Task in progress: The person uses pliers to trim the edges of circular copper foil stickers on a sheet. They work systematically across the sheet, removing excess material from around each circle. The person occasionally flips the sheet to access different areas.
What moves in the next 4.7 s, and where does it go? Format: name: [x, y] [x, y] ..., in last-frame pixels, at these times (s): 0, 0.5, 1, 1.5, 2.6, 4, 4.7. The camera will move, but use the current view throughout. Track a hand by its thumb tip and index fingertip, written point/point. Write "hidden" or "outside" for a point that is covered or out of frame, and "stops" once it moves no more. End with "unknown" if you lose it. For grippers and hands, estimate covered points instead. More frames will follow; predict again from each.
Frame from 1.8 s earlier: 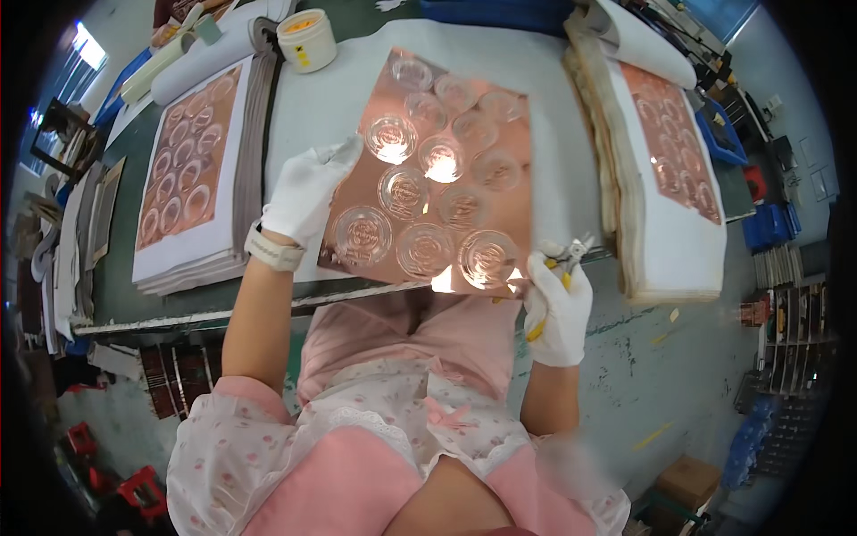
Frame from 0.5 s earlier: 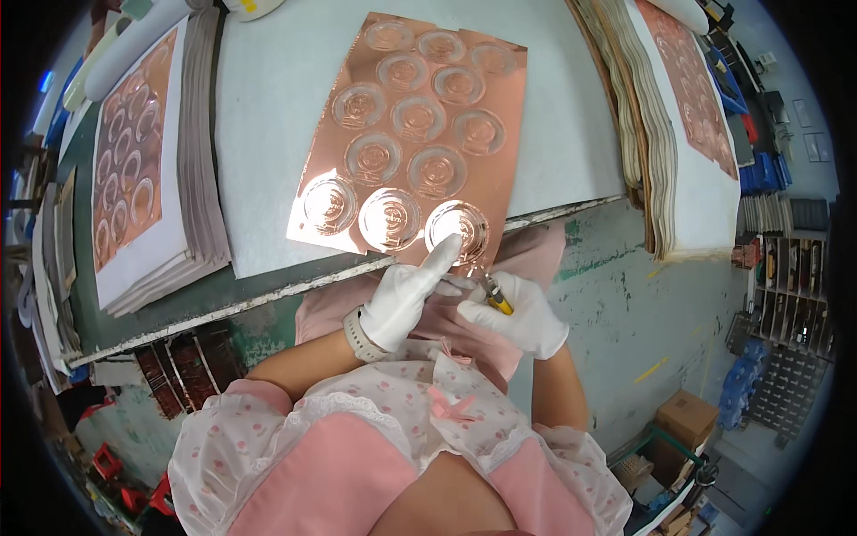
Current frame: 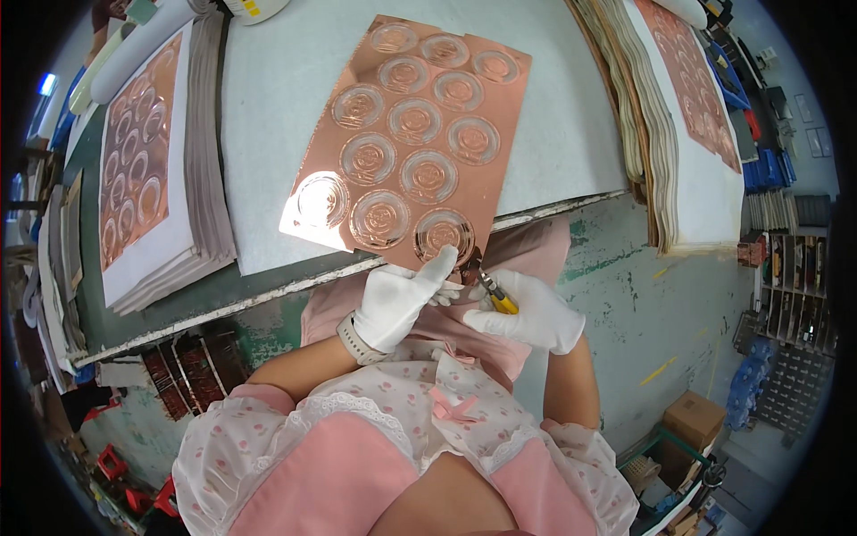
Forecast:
copper foil sheet with circles: [415, 122] [413, 124] [411, 123] [410, 126] [410, 133] [447, 118] [476, 110]
yellow-handled pliers: [495, 293] [491, 286] [490, 282] [493, 277] [490, 317] [514, 275] [530, 290]
left hand: [449, 255]/[450, 275] [454, 254]/[462, 279] [456, 256]/[461, 275] [452, 258]/[460, 281] [442, 253]/[452, 283] [369, 297]/[384, 316] [540, 354]/[551, 327]
right hand: [474, 321]/[483, 299] [467, 307]/[477, 296] [468, 290]/[475, 296] [478, 279]/[487, 300] [483, 330]/[478, 332] [507, 271]/[496, 273] [548, 273]/[515, 279]

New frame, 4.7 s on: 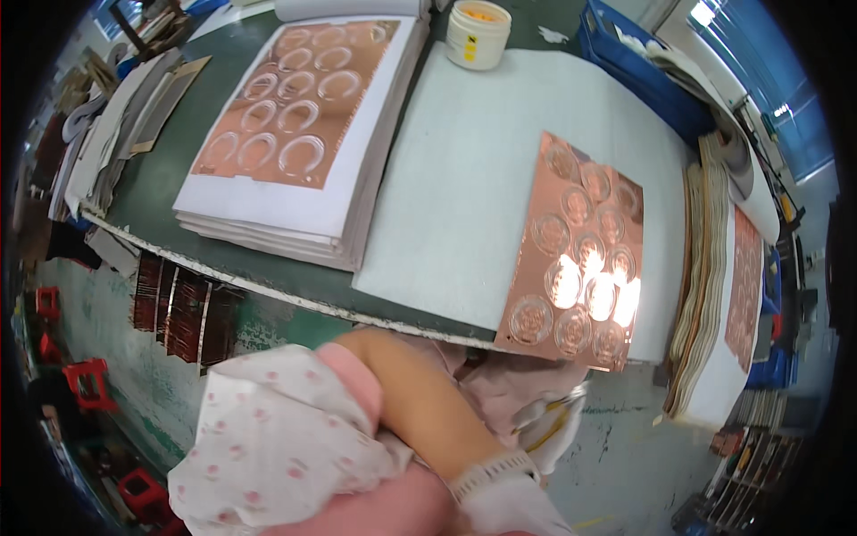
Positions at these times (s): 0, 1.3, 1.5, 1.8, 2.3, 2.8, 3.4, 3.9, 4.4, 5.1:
copper foil sheet with circles: [588, 252] [582, 245] [585, 245] [580, 265] [617, 206] [550, 252] [526, 247] stops
yellow-handled pliers: [562, 407] [560, 368] [566, 366] [558, 395] [557, 392] [545, 393] [503, 420] [500, 412] stops
left hand: [565, 457]/[573, 441] [437, 253]/[474, 248] [453, 260]/[487, 254] [500, 204]/[526, 207] [600, 80]/[599, 52] [511, 314]/[549, 306] [497, 357]/[480, 399] [515, 353]/[496, 378] stops
right hand: [582, 399]/[555, 395] [556, 354]/[539, 362] [559, 350]/[543, 357] [546, 375]/[533, 377] [537, 380]/[528, 376] [538, 379]/[522, 386] [481, 438]/[490, 423] [479, 434]/[492, 423] [478, 431]/[492, 420] [472, 440]/[493, 417]

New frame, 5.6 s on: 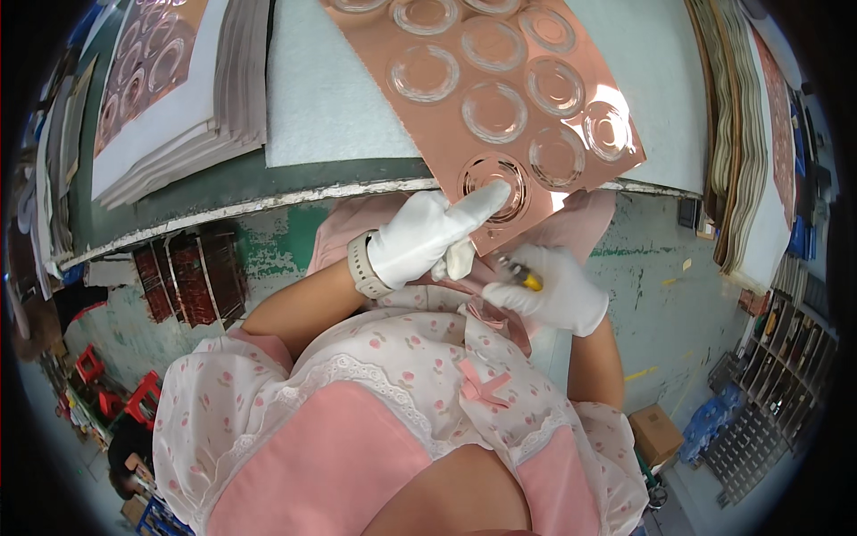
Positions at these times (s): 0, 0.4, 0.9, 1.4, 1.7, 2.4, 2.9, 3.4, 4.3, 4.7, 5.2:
copper foil sheet with circles: [493, 44] [497, 44] [497, 45] [496, 46] [505, 50] [511, 72] [515, 72] [505, 71] stops
yellow-handled pliers: [524, 275] [526, 284] [501, 278] [508, 279] [542, 278] [509, 303] [508, 301] stops
left hand: [503, 188]/[490, 228] [512, 192]/[494, 232] [513, 199]/[482, 268] [526, 198]/[500, 256] [551, 210]/[525, 258] [561, 250]/[540, 269] [564, 248]/[534, 276] [546, 257]/[548, 262] [554, 247]/[538, 267] [534, 267]/[547, 261] [516, 270]/[565, 247]
right hand: [494, 294]/[515, 276] [491, 290]/[509, 287] [476, 276]/[490, 270] [487, 280]/[496, 269] [519, 274]/[516, 263] [484, 302]/[480, 290] [485, 295]/[479, 290] [486, 289]/[474, 292] [489, 290]/[475, 294] [490, 289]/[475, 298] [489, 286]/[472, 290]

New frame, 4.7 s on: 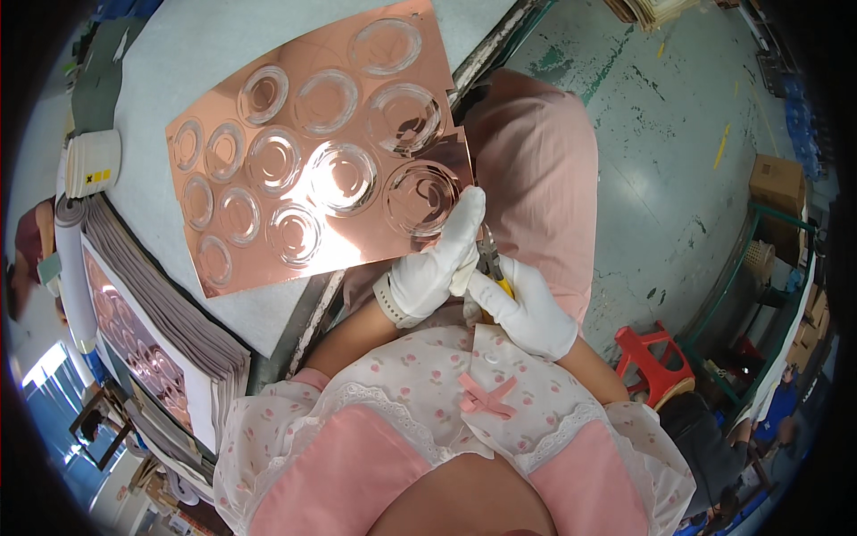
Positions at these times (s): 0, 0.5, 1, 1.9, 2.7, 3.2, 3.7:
copper foil sheet with circles: [274, 159] [274, 159] [272, 157] [272, 145] [267, 137] stops
yellow-handled pliers: [494, 271] [495, 270] [493, 269] [484, 258] [479, 259] [476, 297] [492, 258]
left hand: [478, 237]/[490, 214] [474, 249]/[484, 192] [472, 239]/[489, 208] [518, 290]/[495, 263] [476, 236]/[479, 215] [436, 225]/[444, 179] [446, 219]/[453, 183]
right hand: [468, 286]/[475, 294] [469, 280]/[468, 289] [470, 279]/[467, 293] [454, 268]/[454, 268] [442, 252]/[447, 260] [469, 326]/[447, 303] [459, 273]/[465, 266]

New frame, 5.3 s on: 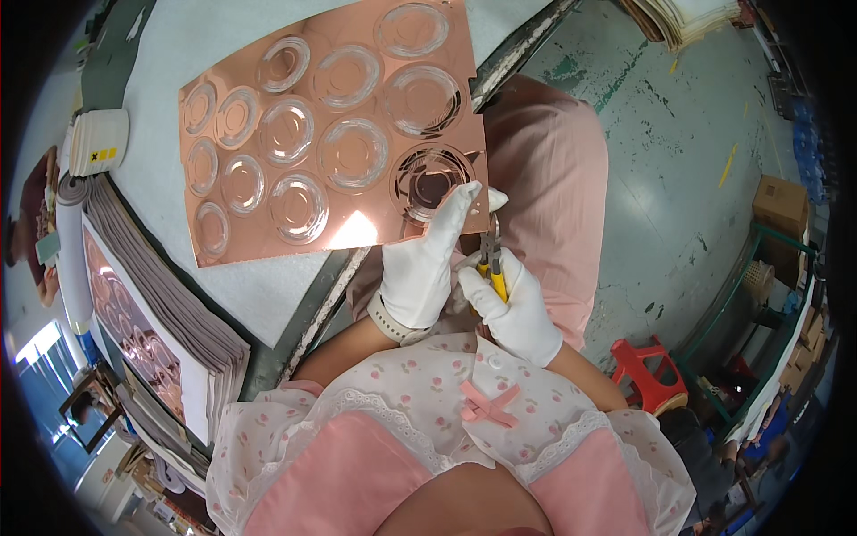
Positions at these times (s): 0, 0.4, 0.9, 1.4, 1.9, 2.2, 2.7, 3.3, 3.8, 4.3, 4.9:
yellow-handled pliers: [494, 269] [494, 268] [495, 267] [495, 267] [496, 266] [497, 266] [496, 265] [496, 260] [495, 244] [505, 245] [531, 231]
left hand: [465, 219]/[477, 187] [469, 220]/[479, 186] [467, 221]/[475, 184] [465, 229]/[476, 184] [474, 237]/[480, 182] [467, 243]/[474, 178] [463, 231]/[472, 185] [476, 222]/[481, 186] [532, 272]/[498, 264] [512, 263]/[511, 236] [450, 200]/[457, 209]
right hand: [462, 280]/[467, 279] [465, 278]/[467, 276] [467, 274]/[472, 277] [468, 277]/[471, 276] [468, 272]/[471, 276] [468, 275]/[473, 273] [469, 271]/[472, 275] [465, 258]/[465, 266] [463, 244]/[463, 247] [468, 243]/[466, 242] [489, 237]/[489, 210]

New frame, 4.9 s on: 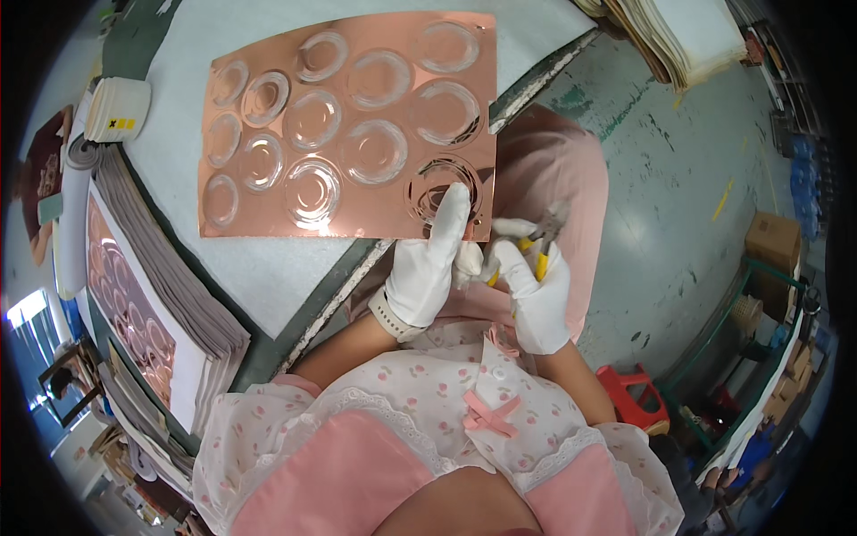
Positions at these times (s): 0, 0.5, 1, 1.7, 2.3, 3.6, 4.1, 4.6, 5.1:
copper foil sheet with circles: [312, 119] [314, 119] [314, 115] [329, 99] [330, 94] [346, 75] [347, 79] stops
yellow-handled pliers: [537, 248] [523, 261] [512, 258] [503, 271] [496, 284] [503, 269] [489, 284] [497, 277] [491, 277]
left hand: [467, 212]/[471, 222] [467, 217]/[479, 187] [463, 219]/[479, 197] [452, 220]/[478, 244] [448, 208]/[472, 272] [448, 220]/[447, 194] [434, 207]/[462, 251] [426, 208]/[465, 251] [420, 207]/[450, 263]
right hand: [497, 250]/[499, 225] [496, 254]/[506, 252] [489, 254]/[497, 250] [484, 272]/[499, 265] [487, 286]/[496, 273] [489, 269]/[497, 263] [478, 280]/[488, 275] [477, 280]/[485, 273] [482, 273]/[489, 267]

